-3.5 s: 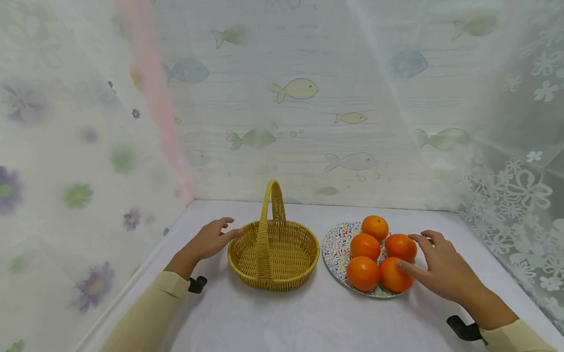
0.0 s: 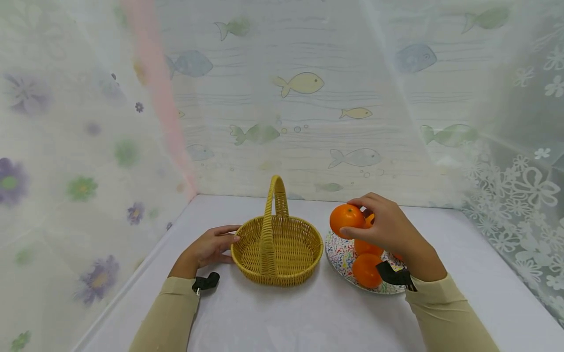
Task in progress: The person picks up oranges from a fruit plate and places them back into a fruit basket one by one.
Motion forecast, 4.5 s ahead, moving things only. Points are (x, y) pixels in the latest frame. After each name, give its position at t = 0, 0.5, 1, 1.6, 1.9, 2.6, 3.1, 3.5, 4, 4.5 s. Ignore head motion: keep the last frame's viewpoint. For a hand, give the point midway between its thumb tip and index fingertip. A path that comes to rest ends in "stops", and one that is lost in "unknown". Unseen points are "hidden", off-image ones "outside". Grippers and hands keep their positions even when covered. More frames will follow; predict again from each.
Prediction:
orange: (347, 221) (328, 222) (310, 231) (300, 244) (297, 250) (295, 255) stops
right hand: (340, 219) (322, 219) (306, 229) (295, 241) (291, 247) (290, 252) (291, 253) (292, 252) (301, 247) (332, 236)

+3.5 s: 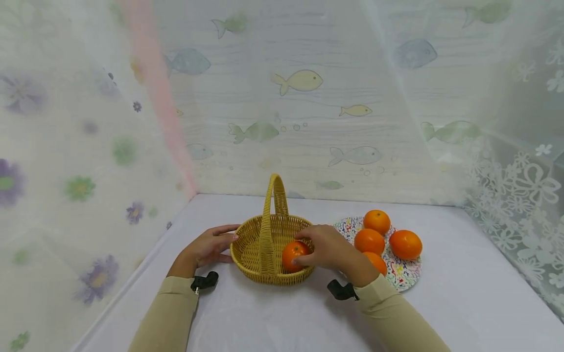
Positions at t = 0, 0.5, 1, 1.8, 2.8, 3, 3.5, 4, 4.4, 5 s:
orange: (405, 244) (405, 244) (405, 244) (405, 244) (405, 244) (405, 244) (403, 244) (404, 243) (402, 233) (386, 224)
right hand: (291, 251) (300, 246) (332, 234) (373, 222) (400, 227) (404, 230) (400, 240) (400, 240) (398, 233) (378, 225)

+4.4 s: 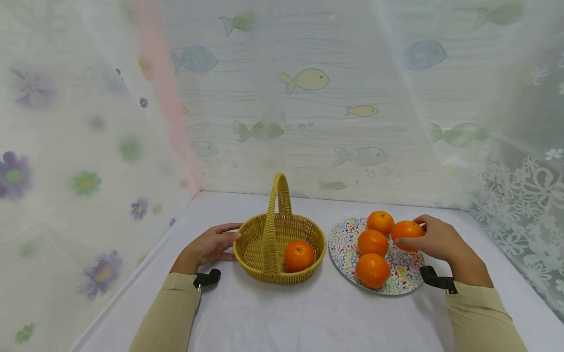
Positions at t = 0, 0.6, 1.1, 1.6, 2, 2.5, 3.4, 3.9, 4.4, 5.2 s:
orange: (407, 236) (391, 226) (365, 218) (340, 218) (319, 220) (304, 221) (292, 226) (288, 230) stops
right hand: (401, 235) (382, 227) (358, 219) (334, 219) (313, 221) (297, 221) (285, 227) (281, 229) (280, 232) (284, 225)

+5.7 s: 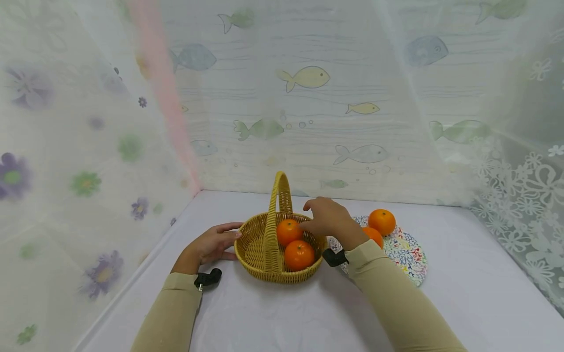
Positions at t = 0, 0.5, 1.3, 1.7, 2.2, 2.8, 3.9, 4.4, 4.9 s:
orange: (382, 222) (382, 222) (382, 222) (382, 222) (382, 222) (381, 221) (382, 216) (374, 209) (364, 206)
right hand: (299, 219) (321, 215) (353, 216) (364, 215) (371, 214) (376, 217) (376, 216) (368, 209) (358, 205)

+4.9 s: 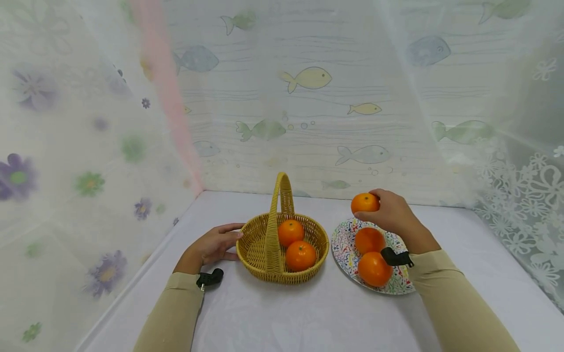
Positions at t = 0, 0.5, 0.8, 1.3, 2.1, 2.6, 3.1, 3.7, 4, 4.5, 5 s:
orange: (366, 206) (355, 206) (350, 206) (339, 205) (313, 218) (299, 229) (284, 235) (275, 247) (275, 249) (274, 253) (275, 256)
right hand: (360, 206) (349, 205) (344, 205) (332, 204) (306, 217) (293, 227) (280, 235) (272, 246) (273, 249) (273, 252) (276, 254)

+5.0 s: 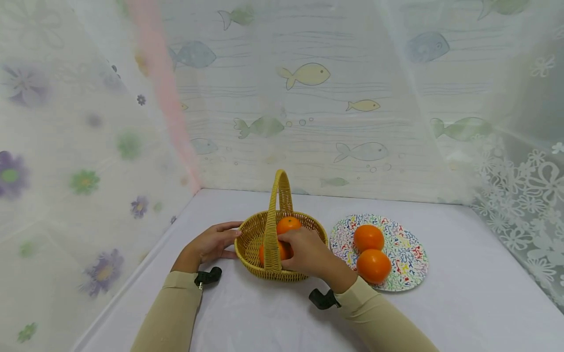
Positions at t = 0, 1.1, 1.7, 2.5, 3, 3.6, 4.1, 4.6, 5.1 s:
orange: (374, 266) (374, 266) (374, 266) (374, 266) (374, 266) (374, 266) (373, 264) (364, 256) (351, 248)
right hand: (275, 252) (279, 252) (302, 249) (339, 254) (350, 260) (356, 265) (357, 263) (353, 254) (342, 248)

